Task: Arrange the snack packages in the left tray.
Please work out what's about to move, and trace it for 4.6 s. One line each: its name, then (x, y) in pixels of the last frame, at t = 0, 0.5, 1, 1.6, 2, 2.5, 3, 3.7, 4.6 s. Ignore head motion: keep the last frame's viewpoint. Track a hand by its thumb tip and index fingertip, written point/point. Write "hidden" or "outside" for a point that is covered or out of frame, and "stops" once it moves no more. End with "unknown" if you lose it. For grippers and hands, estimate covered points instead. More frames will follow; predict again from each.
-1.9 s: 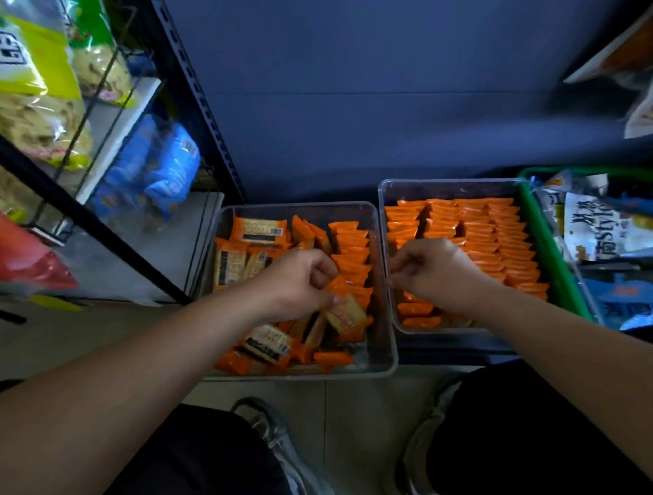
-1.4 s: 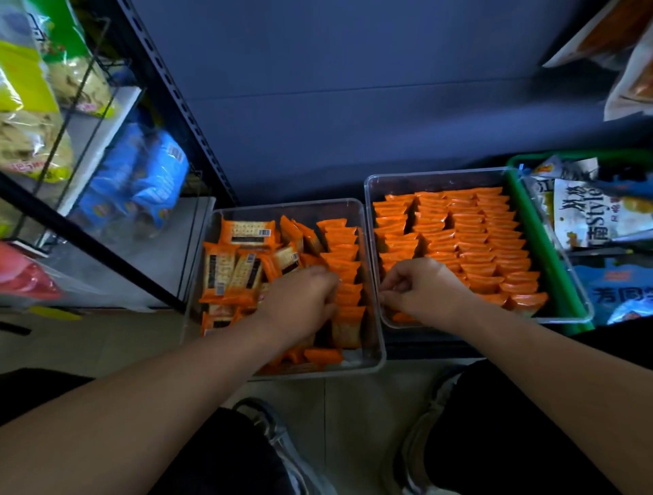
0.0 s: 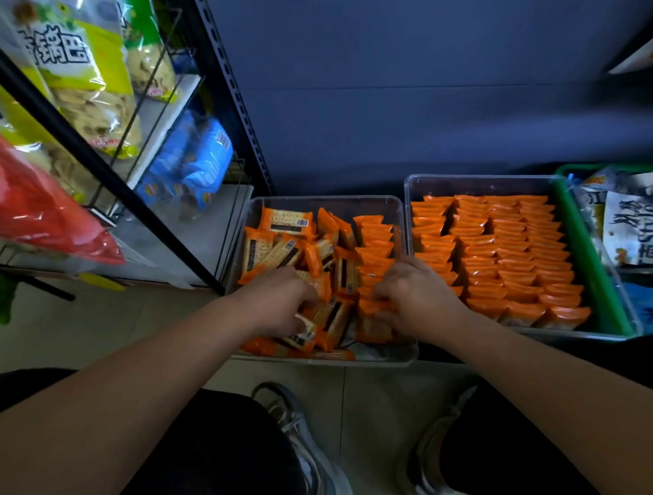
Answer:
orange cracker packet: (298, 330) (326, 302) (346, 280) (370, 279) (371, 256) (382, 340) (380, 339) (376, 331) (376, 331)
orange cracker packet: (329, 225) (329, 225) (329, 225) (329, 225) (329, 225) (329, 225) (329, 225) (329, 225) (339, 242)
orange cracker packet: (287, 223) (287, 223) (287, 223) (287, 223) (287, 223) (287, 223) (287, 223) (287, 223) (273, 218)
left hand: (302, 325)/(311, 308) (332, 291)/(326, 278) (371, 297)/(366, 275) (358, 285)/(367, 272) (353, 272)/(354, 253) (373, 341)/(371, 343) (376, 325)/(368, 313) (377, 253)/(374, 234) (334, 249)/(338, 229)
right hand: (375, 314)/(371, 300) (365, 309)/(366, 295) (363, 269)/(373, 275) (380, 261)/(381, 243) (390, 273)/(396, 264) (402, 277)/(404, 275) (402, 281)/(403, 283) (400, 225)/(405, 217) (384, 228)/(391, 226)

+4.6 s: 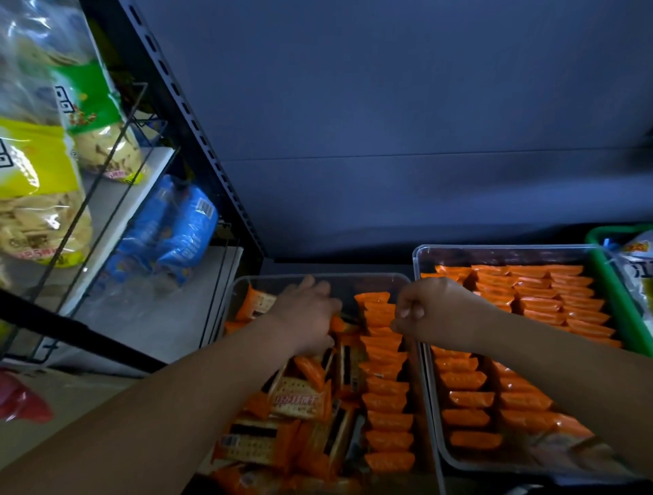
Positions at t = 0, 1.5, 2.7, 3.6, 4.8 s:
orange cracker packet: (339, 325) (408, 286) (412, 292) (408, 304) (423, 309)
orange cracker packet: (260, 304) (344, 284) (398, 311) (393, 309) (414, 324)
left hand: (333, 339)/(337, 309) (340, 288)/(333, 266) (383, 304)/(378, 311) (349, 354)/(339, 324) (347, 410)/(351, 381)
right hand: (393, 322)/(402, 321) (411, 281)/(403, 278) (398, 285)/(401, 278) (400, 288)/(401, 283) (408, 298)/(412, 288)

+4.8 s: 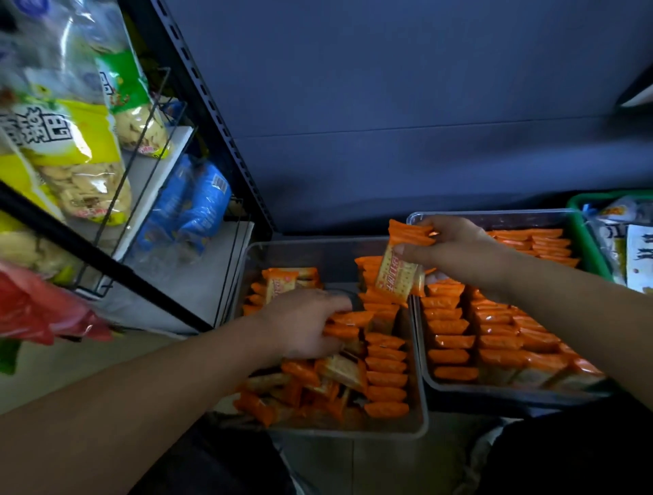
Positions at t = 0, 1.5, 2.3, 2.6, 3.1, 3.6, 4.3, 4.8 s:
orange cracker packet: (410, 260) (398, 251) (386, 231) (373, 242) (381, 235) (375, 229) (375, 244) (324, 236)
orange cracker packet: (400, 267) (392, 262) (381, 242) (369, 256) (378, 247) (374, 239) (373, 252) (331, 245)
orange cracker packet: (349, 322) (346, 301) (315, 254) (343, 243) (351, 230) (360, 239) (362, 250) (329, 255)
left hand: (346, 344)/(350, 322) (342, 305)/(344, 301) (305, 243)/(302, 216) (349, 263)/(355, 225) (360, 253)/(347, 210) (375, 252)/(358, 223) (375, 268)/(365, 220) (282, 272)/(281, 242)
right hand: (396, 248)/(401, 242) (387, 240)/(390, 235) (377, 221)/(390, 215) (360, 234)/(373, 229) (380, 194)/(376, 212) (383, 196)/(368, 220) (355, 235)/(368, 235) (324, 262)/(320, 230)

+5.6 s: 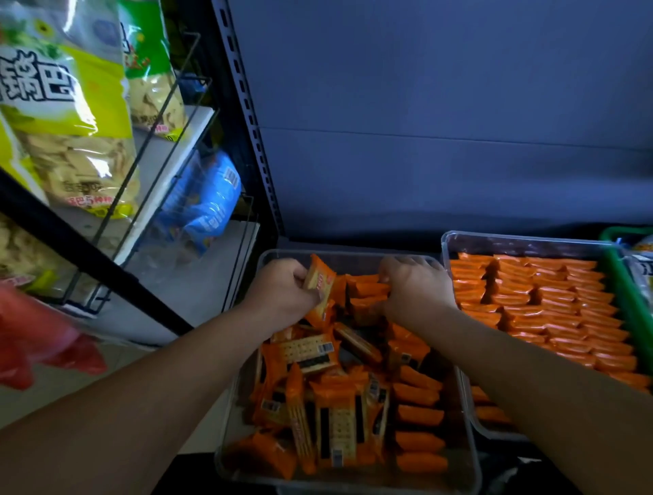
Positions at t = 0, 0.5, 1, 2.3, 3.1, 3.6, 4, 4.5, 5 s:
orange cracker packet: (368, 309) (376, 313) (375, 304) (377, 295) stops
orange cracker packet: (320, 290) (434, 292) (450, 293) (463, 304) (441, 299) (450, 271) (441, 276) (444, 260) (452, 272)
orange cracker packet: (358, 343) (358, 343) (358, 343) (367, 345) (401, 285) (379, 254) (411, 265) (388, 257) (424, 273)
left hand: (325, 292)/(315, 284) (375, 327)/(369, 295) (369, 300)/(363, 287) (360, 347)/(360, 335) (416, 317)/(380, 296) (381, 268)/(378, 250) (419, 278)/(417, 257) (405, 287)/(383, 247) (443, 301)/(422, 269)
right hand: (370, 299)/(380, 267) (424, 272)/(433, 270) (436, 275)/(442, 268) (451, 286)/(455, 279) (436, 276)/(429, 272) (453, 251)/(442, 252) (444, 251)/(430, 256) (458, 237)/(435, 249) (435, 258)/(433, 258)

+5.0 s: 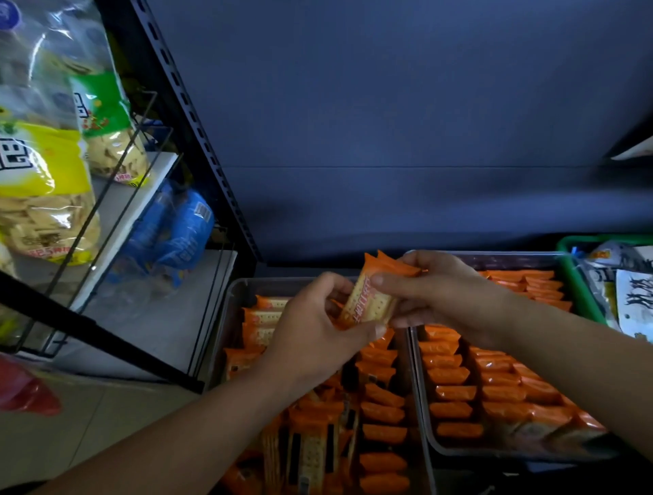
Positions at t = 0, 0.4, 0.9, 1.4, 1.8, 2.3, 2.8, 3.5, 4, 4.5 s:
orange cracker packet: (384, 297) (415, 305) (406, 315) (402, 312) (406, 308) (402, 320) (403, 317) (395, 317) (345, 326) (338, 330)
orange cracker packet: (367, 297) (406, 303) (397, 314) (392, 313) (397, 308) (393, 319) (394, 317) (386, 317) (337, 329) (335, 342)
left hand: (384, 323)/(365, 294) (342, 347)/(333, 342) (334, 381)/(325, 358) (335, 316)/(324, 317) (338, 321)/(333, 312) (336, 325)/(333, 314) (341, 338)/(349, 303) (334, 336)/(338, 294) (334, 349)/(336, 317) (288, 344)/(293, 327)
right hand: (374, 283)/(381, 281) (404, 290)/(409, 275) (395, 300)/(400, 291) (391, 298)/(395, 289) (398, 293)/(400, 285) (392, 305)/(397, 294) (393, 301)/(399, 295) (387, 305)/(391, 294) (342, 330)/(335, 308) (333, 349)/(331, 321)

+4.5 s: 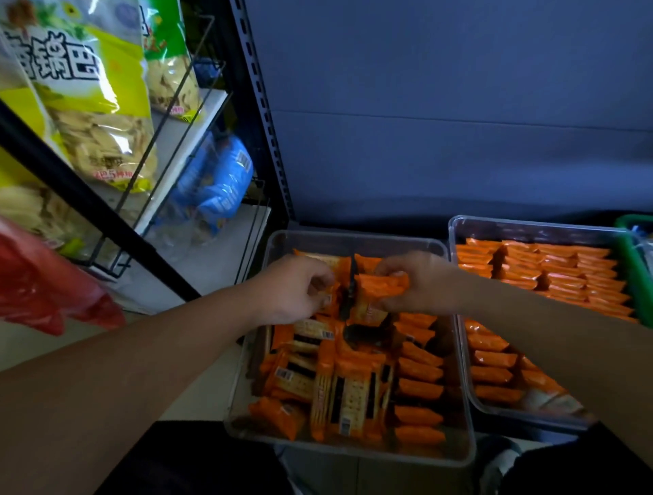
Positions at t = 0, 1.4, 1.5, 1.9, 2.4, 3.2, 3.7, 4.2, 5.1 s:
orange cracker packet: (375, 299) (374, 314) stops
orange cracker packet: (329, 285) (469, 319) (474, 326) (457, 315) (472, 296) (495, 296) (476, 311) (472, 313) (416, 304)
orange cracker packets: (352, 400) (352, 400) (359, 398) (364, 397) (377, 346) (403, 268) stops
left hand: (329, 296)/(334, 281) (366, 376)/(387, 329) (355, 407)/(382, 357) (364, 417)/(383, 359) (380, 375)/(371, 318) (393, 233)/(365, 255) (387, 385)/(386, 344) (379, 391)/(392, 349) (308, 274)/(292, 253)
right hand: (377, 304)/(373, 279) (458, 308)/(459, 305) (459, 317)/(460, 313) (446, 305)/(446, 298) (457, 286)/(457, 281) (485, 282)/(489, 282) (464, 300)/(463, 297) (457, 300)/(458, 298) (409, 302)/(410, 285)

